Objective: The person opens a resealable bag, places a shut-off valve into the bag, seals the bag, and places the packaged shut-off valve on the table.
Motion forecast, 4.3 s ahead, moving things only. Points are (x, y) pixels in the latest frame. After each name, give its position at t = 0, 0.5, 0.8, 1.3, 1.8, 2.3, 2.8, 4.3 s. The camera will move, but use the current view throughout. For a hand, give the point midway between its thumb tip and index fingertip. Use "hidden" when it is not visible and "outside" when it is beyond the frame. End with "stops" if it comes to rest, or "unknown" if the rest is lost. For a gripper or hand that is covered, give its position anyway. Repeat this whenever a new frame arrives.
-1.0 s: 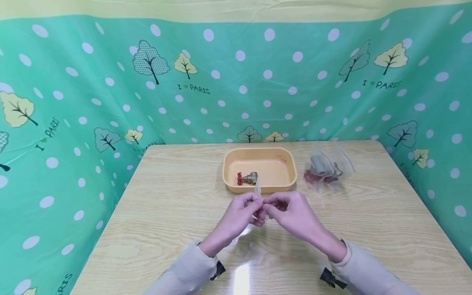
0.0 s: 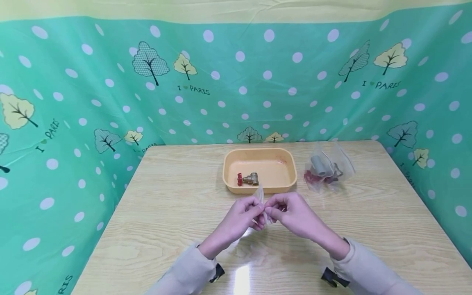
right hand: (264, 214) (261, 212) (264, 212) (268, 210) (272, 209) (269, 199) (260, 214) (272, 218)

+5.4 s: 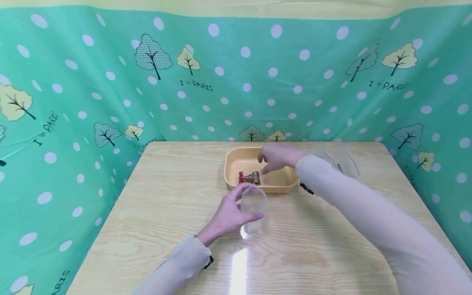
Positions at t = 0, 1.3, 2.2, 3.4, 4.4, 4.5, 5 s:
metal shut-off valve with red handwheel: (249, 178) (257, 176) (257, 172) (263, 167) (270, 167) (271, 168) (270, 179)
left hand: (258, 203) (261, 203) (262, 201) (264, 200) stops
right hand: (259, 169) (263, 178) (255, 171) (259, 165) (266, 166) (266, 167) (267, 176)

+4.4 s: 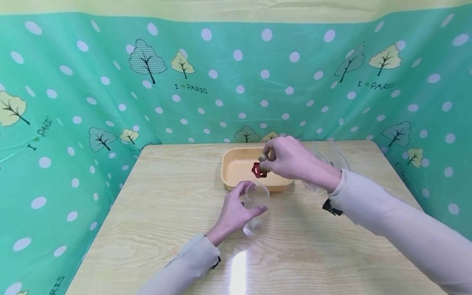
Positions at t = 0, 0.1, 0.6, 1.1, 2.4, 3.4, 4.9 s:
metal shut-off valve with red handwheel: (262, 165) (262, 165) (261, 176) (259, 186) (254, 192) (255, 197) (251, 199)
right hand: (259, 165) (260, 166) (261, 175) (260, 183) (256, 193) stops

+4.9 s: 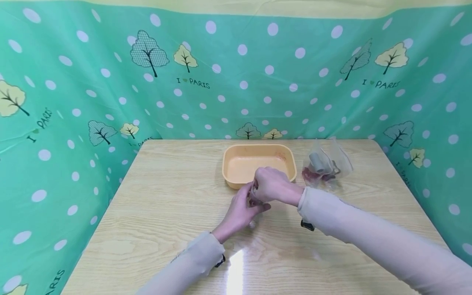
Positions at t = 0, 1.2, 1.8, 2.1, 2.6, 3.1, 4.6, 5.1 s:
metal shut-off valve with red handwheel: (254, 197) (253, 199) (257, 201) (257, 202) (259, 207) (259, 210) (257, 216) (258, 217)
left hand: (265, 196) (264, 198) (261, 203) (260, 205) (253, 212) (246, 198) (245, 204) (248, 204)
right hand: (260, 194) (260, 197) (262, 193) (259, 216) (268, 211) (274, 204) (250, 203) (250, 204)

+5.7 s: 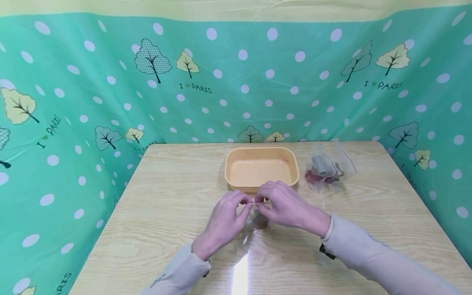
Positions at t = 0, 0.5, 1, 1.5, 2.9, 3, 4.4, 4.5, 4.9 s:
right hand: (255, 206) (259, 207) (260, 206) (264, 205) (270, 204) (270, 205) (265, 206) stops

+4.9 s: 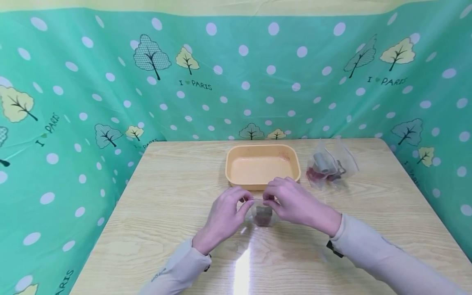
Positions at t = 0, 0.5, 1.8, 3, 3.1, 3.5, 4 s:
small clear resealable bag: (262, 213) (262, 214) (286, 204) (323, 198) (326, 197) (339, 196) (351, 196)
metal shut-off valve with red handwheel: (263, 216) (263, 215) (286, 208) (321, 202) (324, 202) (336, 202) (351, 202)
right hand: (263, 205) (263, 206) (290, 197) (332, 191) (335, 191) (351, 191) (367, 190)

